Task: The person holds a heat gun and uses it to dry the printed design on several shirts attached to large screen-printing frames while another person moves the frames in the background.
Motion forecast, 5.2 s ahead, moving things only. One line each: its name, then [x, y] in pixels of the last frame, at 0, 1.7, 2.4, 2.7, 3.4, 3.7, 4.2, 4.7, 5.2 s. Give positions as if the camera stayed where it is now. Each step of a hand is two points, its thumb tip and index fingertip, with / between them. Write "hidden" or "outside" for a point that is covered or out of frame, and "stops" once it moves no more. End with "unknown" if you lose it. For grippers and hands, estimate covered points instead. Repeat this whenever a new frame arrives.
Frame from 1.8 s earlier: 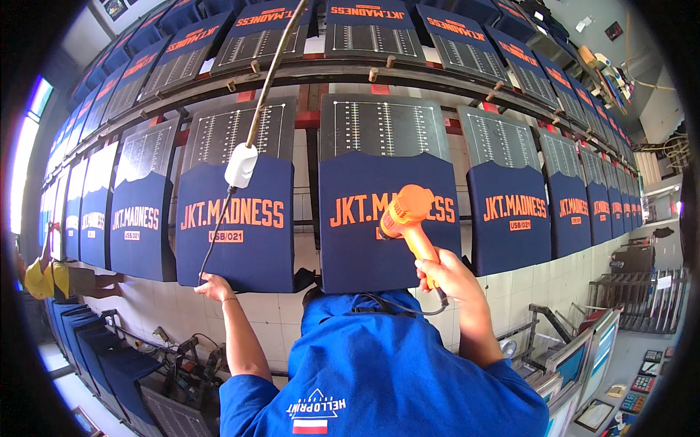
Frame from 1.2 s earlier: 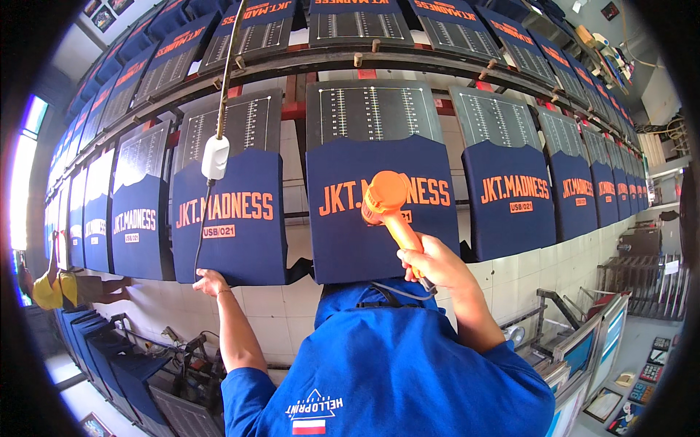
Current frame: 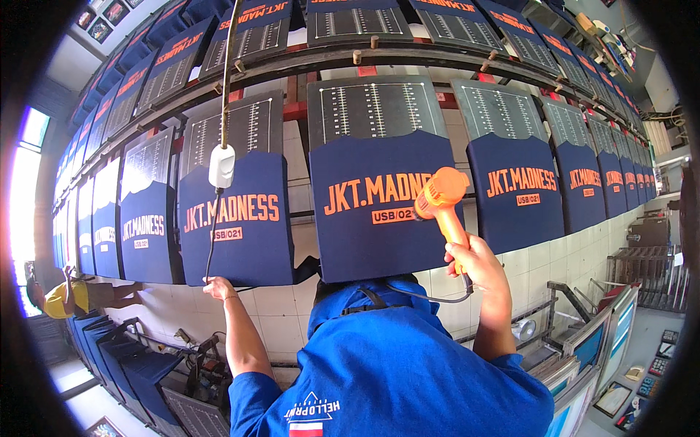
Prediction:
orange heat gun: [443, 200] [252, 193] [240, 205] [239, 194] [223, 190] [230, 204] [219, 208] [216, 191] [203, 186]
power cord with white socket: [222, 166] [145, 189] [155, 192] [144, 189] [145, 189] [156, 196] [151, 186] [173, 201] [179, 187]
left hand: [203, 275]/[207, 286] [145, 277]/[154, 285] stops
right hand: [449, 245]/[447, 245] [248, 234]/[259, 238] [238, 248]/[249, 251] [234, 235]/[246, 238] [222, 229]/[232, 231] [228, 247]/[238, 250] [218, 250]/[229, 252] [213, 231]/[221, 235] [201, 223]/[209, 228]

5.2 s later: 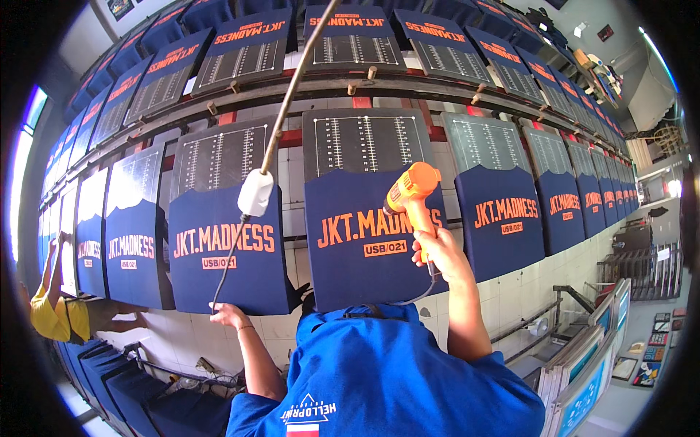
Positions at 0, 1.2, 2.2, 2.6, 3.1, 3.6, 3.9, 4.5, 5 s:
orange heat gun: [415, 193] [403, 200] [390, 196] [376, 196] [374, 222] [358, 204] [346, 201] [338, 218] [336, 229]
power cord with white socket: [256, 193] [265, 193] [261, 187] [267, 190] [264, 185] [281, 189] [275, 179] [279, 186] [277, 186]
right hand: [417, 233]/[415, 238] [406, 241]/[405, 246] [394, 240]/[395, 245] [385, 239]/[385, 243] [388, 266]/[391, 270] [368, 249]/[372, 251] [359, 246]/[361, 247] [356, 260]/[361, 260] [354, 272]/[362, 276]

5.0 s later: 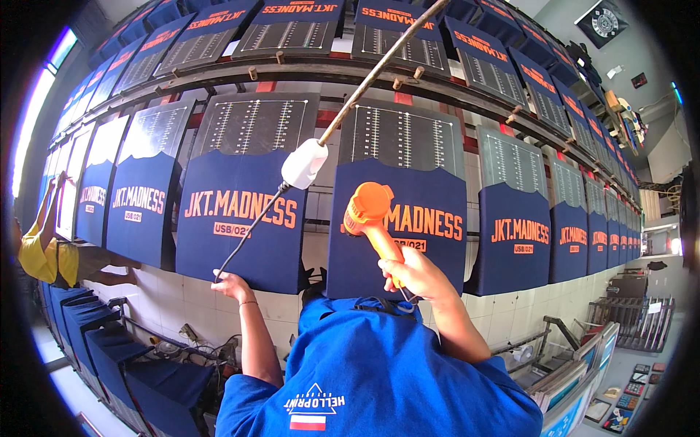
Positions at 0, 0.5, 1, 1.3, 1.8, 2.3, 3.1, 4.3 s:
orange heat gun: [370, 215] [372, 202] [364, 211] [419, 222] [420, 230] [424, 234] [449, 238] [326, 212]
power cord with white socket: [304, 164] [303, 163] [299, 165] [287, 160] [265, 157] [269, 146] [270, 142] [92, 168]
left hand: [214, 270]/[215, 281] [213, 269]/[216, 281] [213, 269]/[216, 280] [213, 268]/[216, 280] [211, 264]/[212, 279] [209, 269]/[212, 280] [209, 269]/[212, 279] [102, 250]/[101, 252]
right hand: [381, 262]/[386, 267] [377, 248]/[379, 250] [379, 255]/[380, 257] [419, 267]/[419, 271] [427, 274]/[425, 277] [432, 279]/[432, 282] [453, 280]/[449, 280] [314, 255]/[320, 250]

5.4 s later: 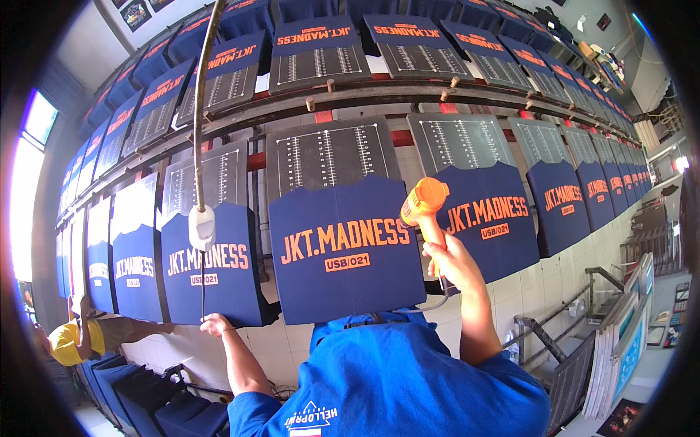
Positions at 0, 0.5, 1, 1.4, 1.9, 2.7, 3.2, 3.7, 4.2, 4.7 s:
orange heat gun: [425, 209] [422, 213] [427, 228] [411, 217] [395, 203] [393, 218] [399, 227] [379, 222] [382, 211] [381, 207]
power cord with white socket: [201, 227] [203, 216] [212, 211] [214, 210] [175, 225] [166, 178] [202, 179] [204, 139] [251, 126] [69, 179]
left hand: [201, 316]/[206, 326] [202, 317]/[207, 325] [201, 317]/[206, 324] [203, 316]/[207, 324] [174, 317]/[181, 324] [154, 290]/[154, 292] [155, 286]/[159, 291] [205, 232]/[197, 216] [258, 120]/[255, 131] [73, 181]/[69, 169]
right hand: [428, 244]/[427, 241] [426, 250]/[424, 247] [430, 267]/[427, 262] [416, 255]/[414, 252] [403, 239]/[402, 238] [396, 257]/[396, 255] [401, 267]/[400, 264] [385, 264]/[385, 257] [385, 251]/[385, 244] [382, 247]/[380, 240]

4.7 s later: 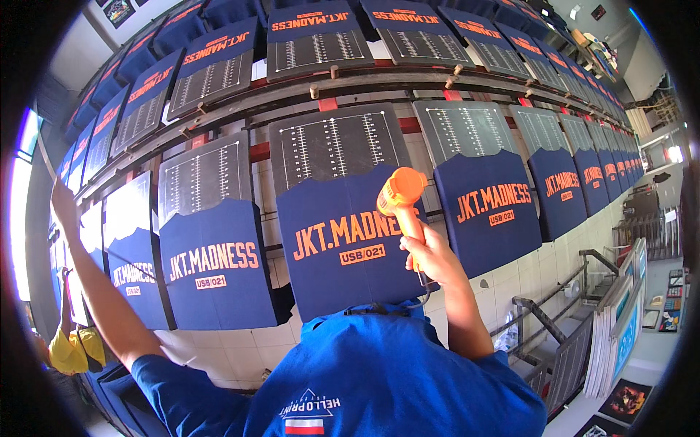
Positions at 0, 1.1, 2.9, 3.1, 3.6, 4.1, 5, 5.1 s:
orange heat gun: [402, 199] [391, 219] [350, 214] [340, 202] [337, 232] [323, 215] [300, 216] [303, 219]
power cord with white socket: [58, 188] [110, 221] [136, 164] stops
left hand: [63, 187]/[58, 175] [106, 209]/[106, 208] [210, 306]/[203, 319] stops
right hand: [406, 240]/[401, 232] [399, 262]/[398, 251] [368, 250]/[368, 245] [357, 243]/[357, 237] [359, 271]/[357, 264] [339, 253]/[343, 250] [313, 255]/[317, 251] [316, 261]/[321, 256]

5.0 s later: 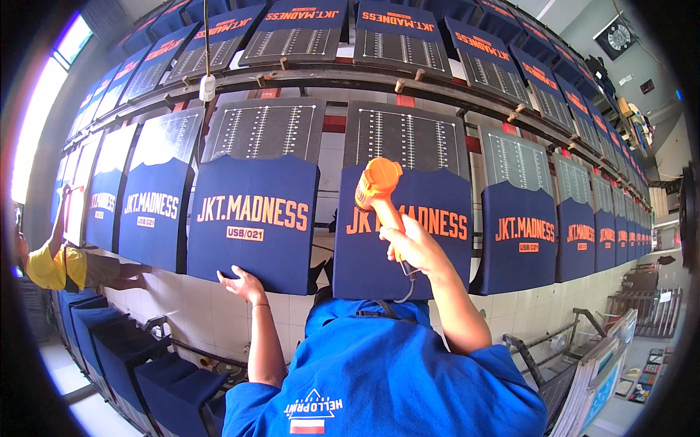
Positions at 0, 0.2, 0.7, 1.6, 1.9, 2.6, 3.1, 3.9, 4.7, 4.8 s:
orange heat gun: [378, 189] [380, 193] [388, 216] [373, 189] [365, 219] [415, 234] [423, 235] [447, 236] [442, 240] [436, 240]
right hand: [384, 229]/[383, 227] [384, 235]/[385, 233] [392, 257]/[390, 247] [376, 228]/[377, 229] [378, 261]/[378, 256] [419, 275]/[417, 263] [424, 278]/[422, 262] [447, 275]/[445, 267] [445, 280]/[441, 265] [440, 280]/[437, 266]

